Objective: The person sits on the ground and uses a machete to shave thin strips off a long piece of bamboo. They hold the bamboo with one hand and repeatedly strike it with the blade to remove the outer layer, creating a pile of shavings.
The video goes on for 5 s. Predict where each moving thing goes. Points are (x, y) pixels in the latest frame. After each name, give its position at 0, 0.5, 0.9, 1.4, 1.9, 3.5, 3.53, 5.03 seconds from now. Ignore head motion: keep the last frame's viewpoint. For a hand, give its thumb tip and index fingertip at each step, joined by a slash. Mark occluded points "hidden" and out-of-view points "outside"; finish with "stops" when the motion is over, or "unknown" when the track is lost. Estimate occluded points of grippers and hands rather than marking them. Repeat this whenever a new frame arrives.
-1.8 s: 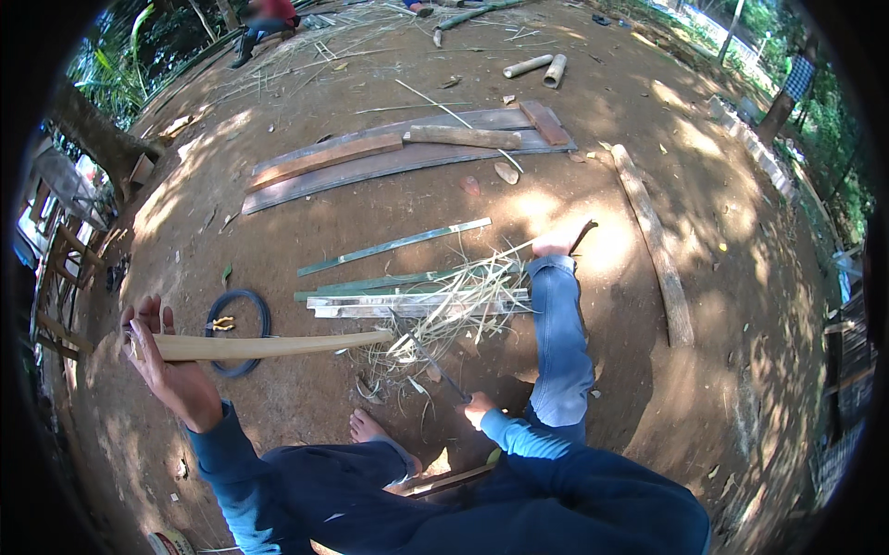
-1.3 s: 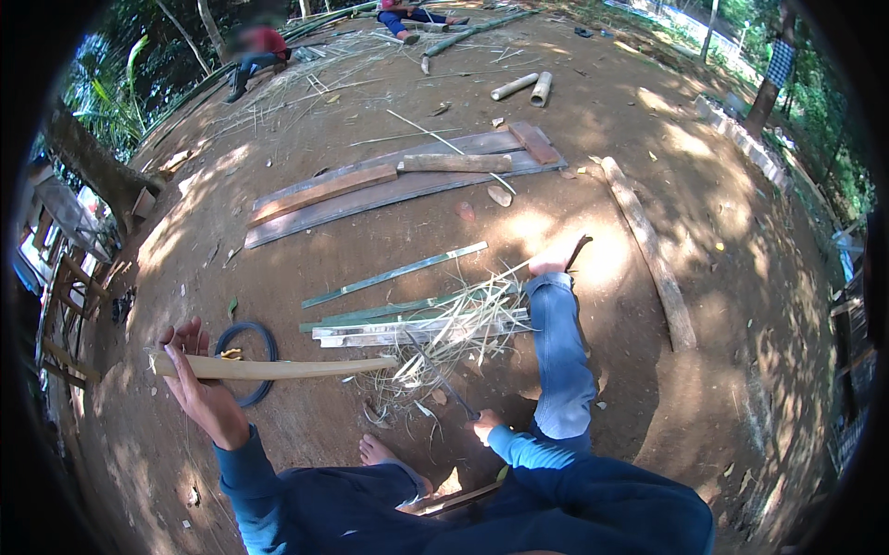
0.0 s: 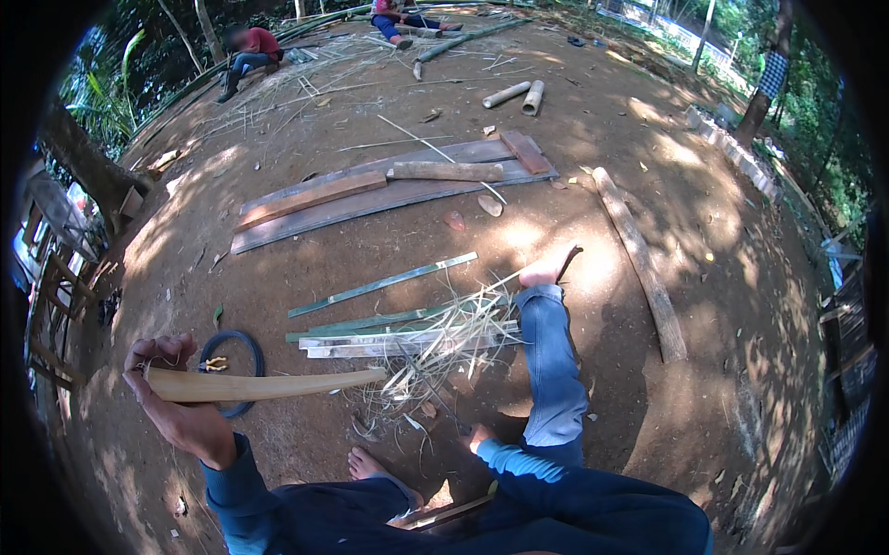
long flat bamboo slat: (272, 387) (271, 389) (272, 388) (275, 386) (276, 388) (273, 390) (269, 390) (311, 449)
machete: (439, 405) (438, 402) (437, 398) (435, 395) (436, 395) hidden hidden (286, 437)
left hand: (130, 379)/(153, 342) (131, 382)/(154, 345) (132, 381)/(155, 346) (131, 380)/(155, 344) (131, 380)/(157, 346) (127, 380)/(148, 339) (125, 377)/(146, 335) (224, 508)/(216, 494)
right hand: (458, 437)/(469, 433) (458, 437)/(468, 433) (457, 438)/(469, 433) (457, 437)/(468, 434) (458, 437)/(471, 431) (458, 437)/(470, 428) (459, 436)/(471, 427) (380, 480)/(384, 468)

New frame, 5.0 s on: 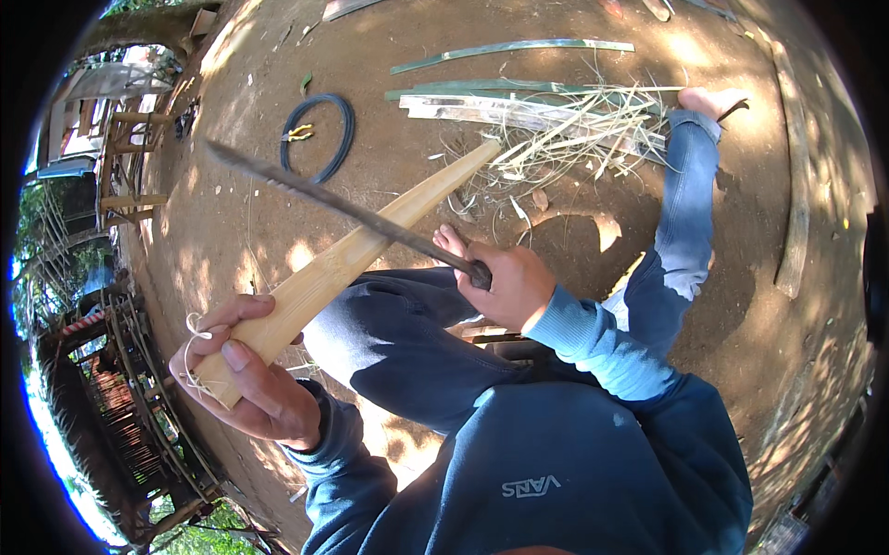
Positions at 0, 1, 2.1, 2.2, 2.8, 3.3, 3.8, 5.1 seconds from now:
long flat bamboo slat: (372, 239) (387, 227) (391, 227) (395, 222) (390, 231) (397, 220) (392, 213) (351, 142)
machete: (354, 212) (382, 209) (367, 216) (412, 181) (378, 218) (454, 167) (469, 161) (569, 174)
left hand: (224, 344)/(217, 321) (212, 341)/(206, 319) (222, 356)/(210, 340) (229, 355)/(218, 338) (225, 370)/(217, 345) (219, 356)/(214, 331) (207, 334)/(198, 317) (158, 170)/(179, 134)
right hand: (463, 283)/(473, 266) (475, 272)/(479, 254) (472, 272)/(476, 255) (486, 253)/(489, 242) (480, 263)/(488, 257) (508, 235)/(513, 229) (515, 225)/(522, 222) (568, 230)/(578, 228)

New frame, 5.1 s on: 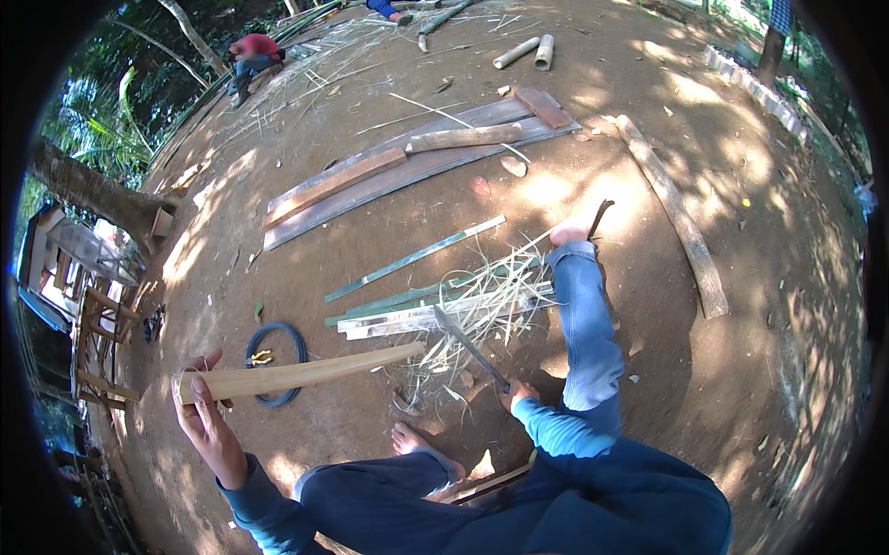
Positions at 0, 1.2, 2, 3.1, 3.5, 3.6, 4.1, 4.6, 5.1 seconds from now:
long flat bamboo slat: (308, 373) (319, 331) (325, 321) (317, 322) stops
left hand: (195, 380)/(200, 359) (289, 318)/(284, 296) (313, 310)/(311, 289) (318, 313)/(318, 293) (315, 313)/(324, 298) (315, 312)/(324, 299) stops
right hand: (501, 393)/(511, 388) (551, 317)/(557, 311) (572, 339)/(579, 319) unknown

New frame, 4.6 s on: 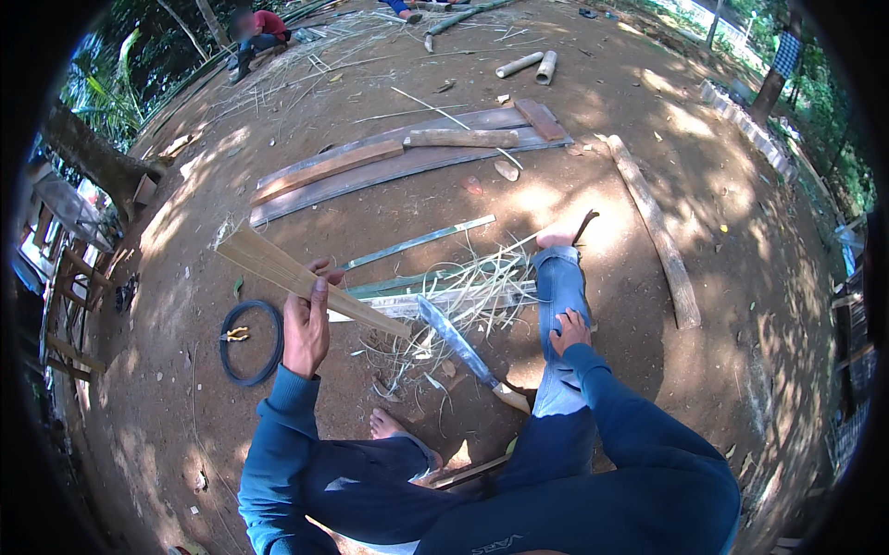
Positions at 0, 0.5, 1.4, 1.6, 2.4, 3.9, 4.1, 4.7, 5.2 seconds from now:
long flat bamboo slat: (320, 290) (317, 291) (318, 293) (317, 292) (315, 289) (274, 319) (281, 322) (286, 315) (289, 312)
left hand: (321, 279)/(324, 265) (319, 280)/(322, 265) (317, 279)/(321, 264) (316, 279)/(321, 265) (319, 279)/(322, 264) (241, 279)/(252, 269) (249, 279)/(264, 276) (267, 277)/(283, 287) (272, 278)/(288, 288)

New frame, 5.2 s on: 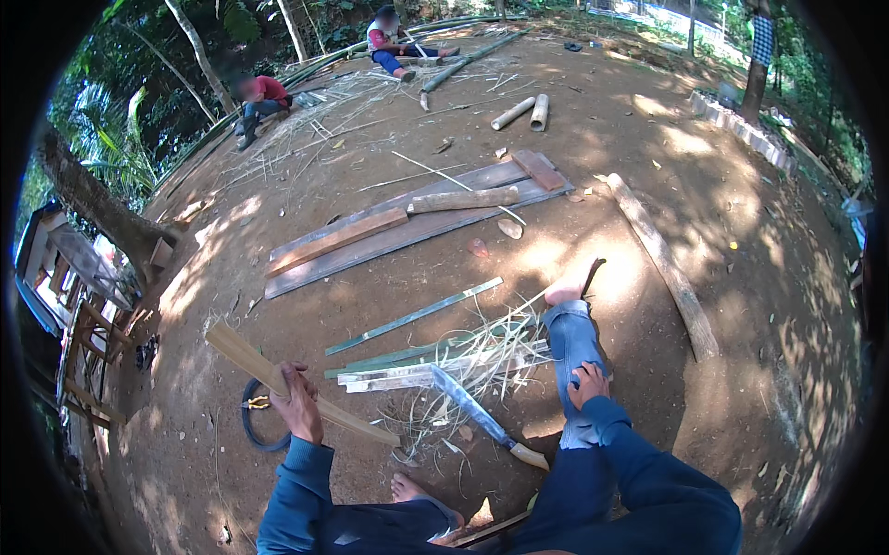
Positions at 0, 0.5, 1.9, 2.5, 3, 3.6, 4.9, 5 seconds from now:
long flat bamboo slat: (303, 394) (303, 393) (353, 340) (327, 370) (337, 372) (341, 382) (408, 355) (395, 324)
left hand: (284, 364)/(300, 371) (286, 363)/(302, 371) (371, 346)/(371, 357) (334, 335)/(355, 357) (342, 340)/(363, 360) (350, 354)/(368, 368) (431, 394)/(438, 384) (432, 400)/(435, 380)
right hand: (572, 386)/(576, 372) (572, 387)/(577, 373) (435, 337)/(435, 292) (445, 368)/(416, 357) (445, 348)/(437, 324) (474, 447)/(474, 437) (431, 440)/(431, 420) (430, 438)/(430, 428)

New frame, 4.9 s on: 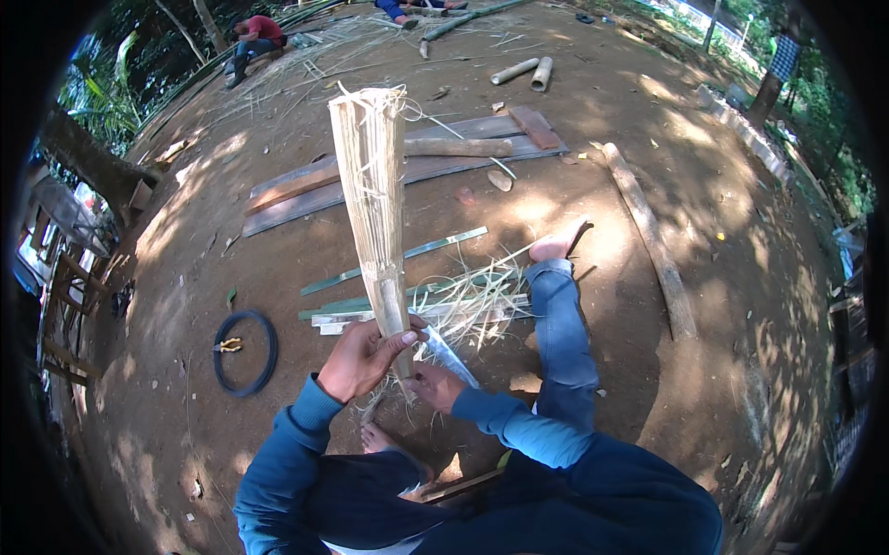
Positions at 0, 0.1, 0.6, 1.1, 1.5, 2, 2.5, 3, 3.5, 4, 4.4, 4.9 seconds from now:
long flat bamboo slat: (388, 294) (374, 263) (482, 208) (443, 302) (363, 324) (301, 329) (281, 340) (274, 352) (286, 381) (283, 387) (293, 385) (285, 389)
machete: (458, 368) (458, 368) (458, 368) (458, 368) (458, 368) (453, 368) (454, 368) (380, 366) (328, 381) (398, 377) (420, 387) hidden
left hand: (410, 337)/(417, 327) (411, 343)/(414, 322) (399, 375)/(380, 316) (391, 399)/(415, 363) (279, 346)/(279, 327) (185, 304)/(183, 283) (160, 310)/(156, 290) (168, 331)/(164, 309) (172, 399)/(162, 376) (166, 412)/(154, 389) (164, 414)/(152, 391) (164, 424)/(159, 400)
right hand: (404, 389)/(405, 369) (404, 387)/(403, 377) (441, 272)/(437, 280) (437, 294)/(432, 308) (423, 319)/(414, 330) (480, 404)/(489, 381) (484, 412)/(492, 393) (432, 424)/(438, 411) (399, 422)/(404, 415) (435, 409)/(441, 406) (443, 409)/(451, 407) (464, 413)/(469, 408)

